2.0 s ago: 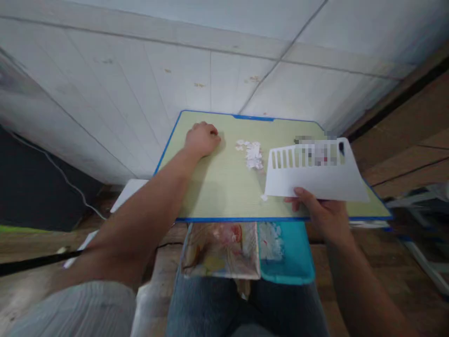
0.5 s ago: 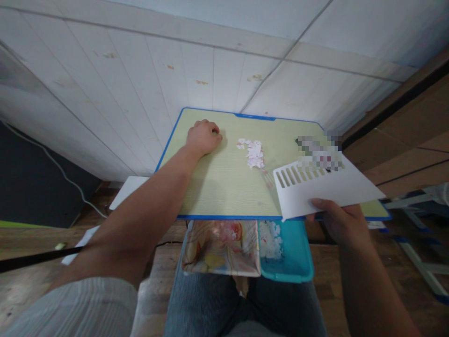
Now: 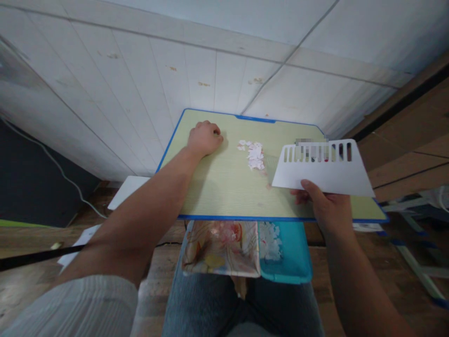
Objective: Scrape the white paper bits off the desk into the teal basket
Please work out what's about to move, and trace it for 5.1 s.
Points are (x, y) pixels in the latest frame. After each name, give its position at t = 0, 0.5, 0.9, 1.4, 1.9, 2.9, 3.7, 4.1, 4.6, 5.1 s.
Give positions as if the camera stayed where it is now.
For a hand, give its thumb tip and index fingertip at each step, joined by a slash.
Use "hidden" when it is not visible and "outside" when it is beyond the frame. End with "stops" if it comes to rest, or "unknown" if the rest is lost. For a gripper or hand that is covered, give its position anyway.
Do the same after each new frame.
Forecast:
white slotted plastic scraper: (321, 168) (299, 182) (295, 183) (306, 187) (311, 190) (316, 162) (307, 181) (297, 180) (287, 185) (305, 165)
left hand: (219, 138)/(221, 136) (219, 139)/(221, 136) (219, 138)/(221, 136) (219, 138)/(221, 136) (219, 137)/(221, 136) (219, 139)/(218, 136) (218, 138)/(217, 137) (214, 144)/(213, 139) (212, 157)/(207, 148) (208, 156)/(206, 150)
right hand: (297, 181)/(301, 189) (278, 194)/(284, 216) (274, 197)/(281, 219) (285, 198)/(289, 220) (287, 201)/(291, 219) (294, 171)/(294, 180) (289, 187)/(287, 206) (277, 193)/(276, 206) (274, 196)/(275, 209) (284, 177)/(282, 182)

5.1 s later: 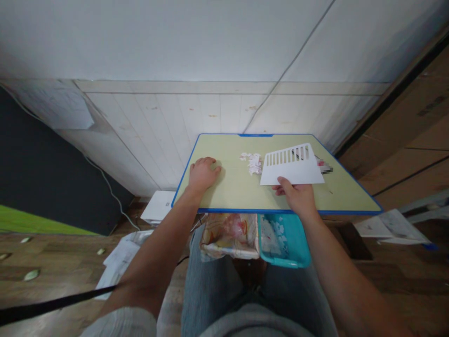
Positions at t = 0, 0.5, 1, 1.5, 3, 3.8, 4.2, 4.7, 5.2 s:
white slotted plastic scraper: (291, 167) (269, 181) (275, 179) (287, 145) (294, 156) (297, 161) (307, 167) (309, 179) (308, 168)
left hand: (217, 167)/(216, 163) (217, 167)/(216, 163) (217, 167)/(215, 163) (214, 167)/(213, 164) (213, 165)/(212, 163) (219, 155)/(217, 155) (228, 151)/(227, 147) stops
right hand: (275, 177)/(277, 182) (257, 192)/(263, 204) (261, 191)/(266, 201) (279, 152)/(279, 154) (280, 165)/(281, 169) (283, 171)/(285, 182) (290, 176)/(293, 193) (296, 189)/(302, 200) (293, 178)/(297, 189)

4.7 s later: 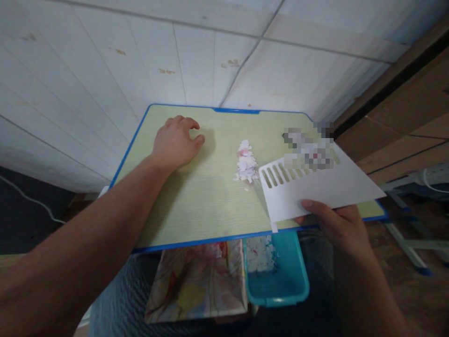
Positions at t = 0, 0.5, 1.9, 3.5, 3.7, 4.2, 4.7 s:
white slotted plastic scraper: (316, 184) (319, 170) (290, 187) (321, 171) (311, 167) (306, 181) hidden
right hand: (297, 199)/(305, 213) (295, 183)/(299, 198) (267, 206)/(274, 230) (290, 181)/(294, 189) (281, 181)/(284, 196) (285, 197)/(291, 209) unknown

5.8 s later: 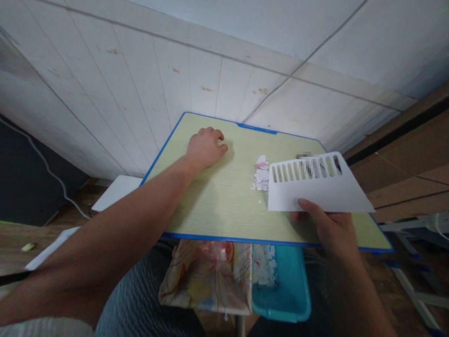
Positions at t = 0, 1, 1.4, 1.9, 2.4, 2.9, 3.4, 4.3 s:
white slotted plastic scraper: (315, 185) (321, 187) (323, 185) (298, 195) (306, 193) (311, 197) (325, 196) (300, 204)
right hand: (296, 197)/(303, 212) (301, 197)/(306, 211) (299, 196)/(300, 212) (277, 212)/(285, 237) (282, 209)/(288, 223) (288, 214)/(295, 225) (299, 208)/(307, 211) (279, 218)/(287, 241)

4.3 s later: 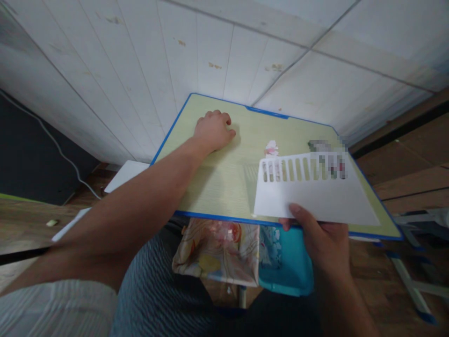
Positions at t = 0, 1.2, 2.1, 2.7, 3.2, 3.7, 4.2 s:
white slotted plastic scraper: (311, 187) (314, 187) (317, 181) (321, 153) (334, 159) (339, 170) (335, 158)
right hand: (288, 201)/(294, 223) (288, 199)/(294, 218) (300, 189)/(295, 195) (304, 161)/(302, 171) (309, 170)/(308, 187) (312, 180)/(307, 196) (306, 167)/(302, 183)

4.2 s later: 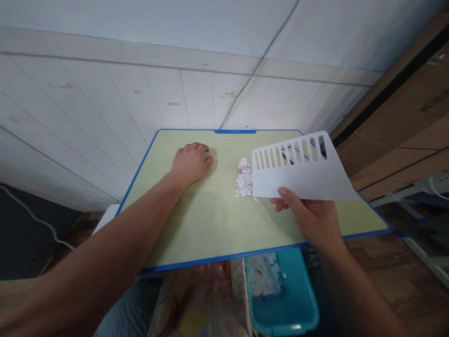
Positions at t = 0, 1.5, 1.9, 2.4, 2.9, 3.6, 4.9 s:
white slotted plastic scraper: (300, 170) (256, 165) (270, 163) (266, 179) (276, 179) (276, 186) (293, 168)
pile of white paper bits: (244, 180) (230, 199) (231, 195) (232, 184) stops
left hand: (208, 156)/(208, 152) (210, 158)/(210, 154) (210, 158)/(210, 154) (210, 157)/(209, 153) (211, 158)/(210, 153) (211, 158)/(211, 153) (182, 186)/(183, 178)
right hand: (275, 186)/(279, 200) (242, 181)/(252, 195) (249, 183)/(258, 201) (244, 200)/(254, 219) (252, 198)/(261, 214) (256, 205)/(265, 225) (282, 180)/(288, 181)

